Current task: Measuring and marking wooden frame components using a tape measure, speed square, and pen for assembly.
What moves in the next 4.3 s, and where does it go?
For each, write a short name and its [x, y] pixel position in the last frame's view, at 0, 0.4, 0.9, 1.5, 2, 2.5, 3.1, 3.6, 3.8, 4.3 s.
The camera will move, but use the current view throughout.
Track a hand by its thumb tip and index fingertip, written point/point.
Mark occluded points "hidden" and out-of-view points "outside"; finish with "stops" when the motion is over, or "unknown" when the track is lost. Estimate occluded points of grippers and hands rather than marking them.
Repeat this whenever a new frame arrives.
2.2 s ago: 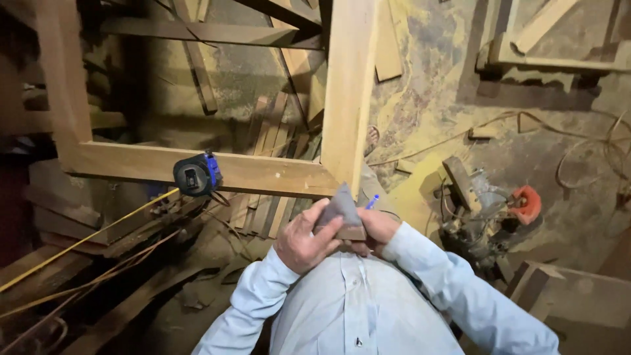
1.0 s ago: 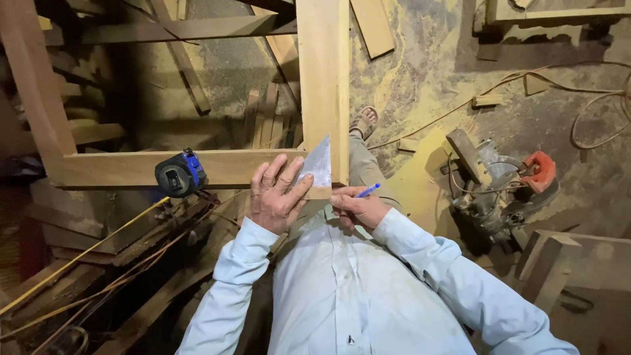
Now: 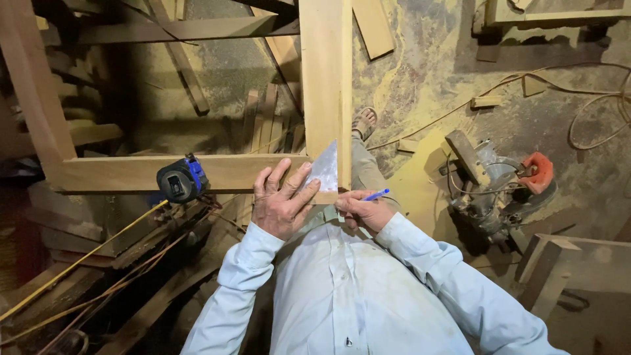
blue ballpoint pen: [372, 197] [371, 197] [391, 202] [387, 173] [379, 181] [365, 191] [368, 188] [370, 179] [368, 195] [368, 176]
right hand: [335, 204]/[334, 200] [333, 205]/[332, 200] [368, 188]/[352, 194] [360, 161]/[363, 149] [359, 168]/[356, 154] [345, 181]/[340, 170] [350, 181]/[341, 172] [352, 177]/[341, 168] [349, 185]/[340, 175] [348, 172]/[341, 164]

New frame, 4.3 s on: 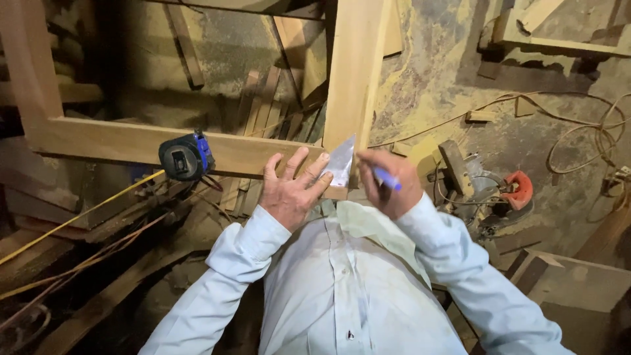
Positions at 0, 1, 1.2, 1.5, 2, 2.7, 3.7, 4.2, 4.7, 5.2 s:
triangular metal square with wooden fence: [340, 169] [288, 191] [277, 178] [281, 188] [305, 238] [291, 267] [268, 154] [270, 156] [228, 252] [206, 275]
blue ballpoint pen: [382, 175] [399, 185] [413, 130] [457, 59] [371, 106] [207, 143] outside outside outside outside
black and blue tape measure: [185, 157] [185, 157] [185, 157] [185, 157] [185, 157] [200, 162] outside outside outside outside
left hand: [322, 188]/[328, 176] [301, 217]/[288, 213] [300, 201]/[284, 200] [307, 195]/[293, 203] [331, 239]/[324, 246] [311, 269]/[309, 273] [297, 168]/[281, 173] [297, 168]/[281, 173] [250, 257]/[241, 262] [207, 294]/[218, 281]
right hand: [362, 168]/[355, 159] [381, 183]/[376, 178] [392, 144]/[391, 136] [426, 71]/[429, 70] [357, 121]/[344, 113] [237, 144]/[198, 141] [354, 14]/outside [353, 24]/outside [336, 10]/outside [342, 1]/outside

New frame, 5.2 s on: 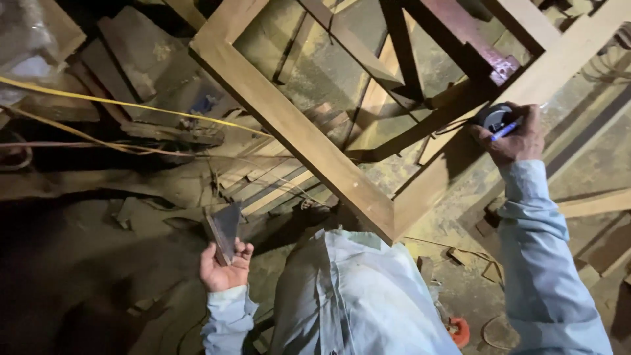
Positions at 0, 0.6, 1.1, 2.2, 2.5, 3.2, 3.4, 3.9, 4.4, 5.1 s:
triangular metal square with wooden fence: [224, 230] [245, 231] [272, 206] [280, 145] [284, 152] [377, 172] [426, 201] [457, 196] [477, 143] [489, 140]
blue ballpoint pen: [513, 126] [512, 125] [508, 128] [504, 144] [515, 143] [404, 197] [452, 218] [482, 221] [501, 174] [317, 98]
black and blue tape measure: [497, 120] [499, 118] [499, 120] [493, 128] [500, 134] [496, 128] [496, 128] [454, 126] [289, 189] [250, 150]
left hand: [212, 246]/[230, 241] [234, 248]/[241, 245] [261, 224]/[267, 226] [261, 149]/[261, 146] [266, 159]/[266, 155] [368, 179]/[371, 164] [448, 167]/[451, 143] [449, 152]/[450, 113] [280, 178]/[296, 184] [263, 161]/[258, 146]
right hand: [473, 128]/[511, 110] [468, 128]/[508, 108] [469, 132]/[505, 114] [471, 141]/[483, 126] [485, 136]/[498, 121] [389, 197]/[397, 199] [435, 214]/[445, 218] [474, 207]/[479, 212] [489, 163]/[500, 166] [303, 100]/[308, 97]

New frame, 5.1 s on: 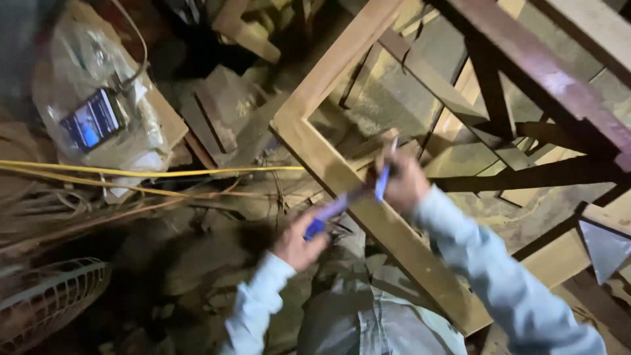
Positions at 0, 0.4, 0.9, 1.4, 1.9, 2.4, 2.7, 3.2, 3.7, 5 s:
blue ballpoint pen: [385, 173] [395, 162] [421, 181] [360, 107] [313, 103] stops
black and blue tape measure: [314, 229] [299, 252] [338, 256] [271, 182] [263, 171] [273, 177] [270, 175] [287, 189] [275, 179] [278, 182]
left hand: [327, 236]/[322, 216] [313, 246]/[311, 235] [350, 237]/[350, 237] [288, 160]/[292, 167] [283, 149]/[288, 157] [295, 155]/[299, 159] [289, 155]/[296, 159] [297, 170]/[305, 172] [292, 161]/[298, 166] [297, 163]/[299, 171]
right hand: [370, 173]/[375, 171] [380, 158]/[390, 162] [400, 190]/[412, 175] [339, 97]/[341, 96] [295, 110]/[291, 108] [291, 107]/[293, 109] [292, 106]/[294, 108] [295, 106]/[297, 108] stops

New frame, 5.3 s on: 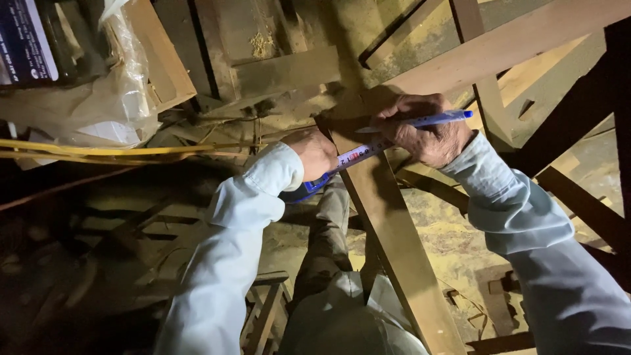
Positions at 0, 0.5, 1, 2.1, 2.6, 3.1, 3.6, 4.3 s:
blue ballpoint pen: [418, 121] [396, 142] [405, 134] [397, 135] [398, 134] [412, 116] [410, 113] [412, 326]
black and blue tape measure: [307, 187] [310, 187] [309, 186] [310, 185] [310, 185] [309, 186] [308, 182] [370, 346]
left hand: [330, 164]/[325, 171] [341, 164]/[333, 153] [331, 163]/[318, 164] [325, 163]/[319, 163] [325, 160]/[318, 167] [332, 161]/[320, 168] [335, 154]/[315, 168] [380, 326]/[383, 324]
right hand: [388, 127]/[380, 116] [367, 158]/[361, 140] [363, 150]/[367, 130] [363, 151]/[363, 139] [361, 147]/[362, 138] [394, 122]/[382, 112] [386, 118]/[378, 115] [404, 334]/[393, 297]

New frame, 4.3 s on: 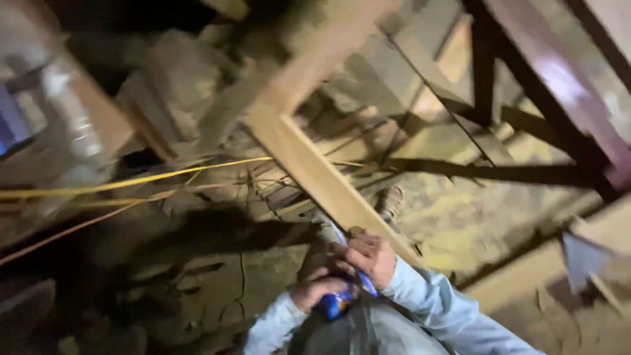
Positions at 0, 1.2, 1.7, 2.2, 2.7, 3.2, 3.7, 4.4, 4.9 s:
triangular metal square with wooden fence: [586, 254] [545, 231] [351, 225] [242, 81] [271, 91] [274, 95] [268, 100] stops
blue ballpoint pen: [355, 266] [590, 265] [376, 238] [324, 185] [308, 155] [295, 201] stops
black and blue tape measure: [336, 301] [464, 324] hidden hidden hidden [438, 275] stops
left hand: [347, 284]/[352, 283] [438, 325]/[474, 318] [344, 233]/[345, 214] [228, 83]/[215, 60] [259, 107]/[253, 89] [268, 93]/[265, 60] [262, 98]/[258, 69] stops
right hand: [346, 273]/[336, 248] [564, 229]/[572, 236] [359, 238]/[348, 227] [307, 184]/[314, 182] [291, 159]/[300, 159] [289, 199]/[293, 203] [284, 196]/[285, 197] stops

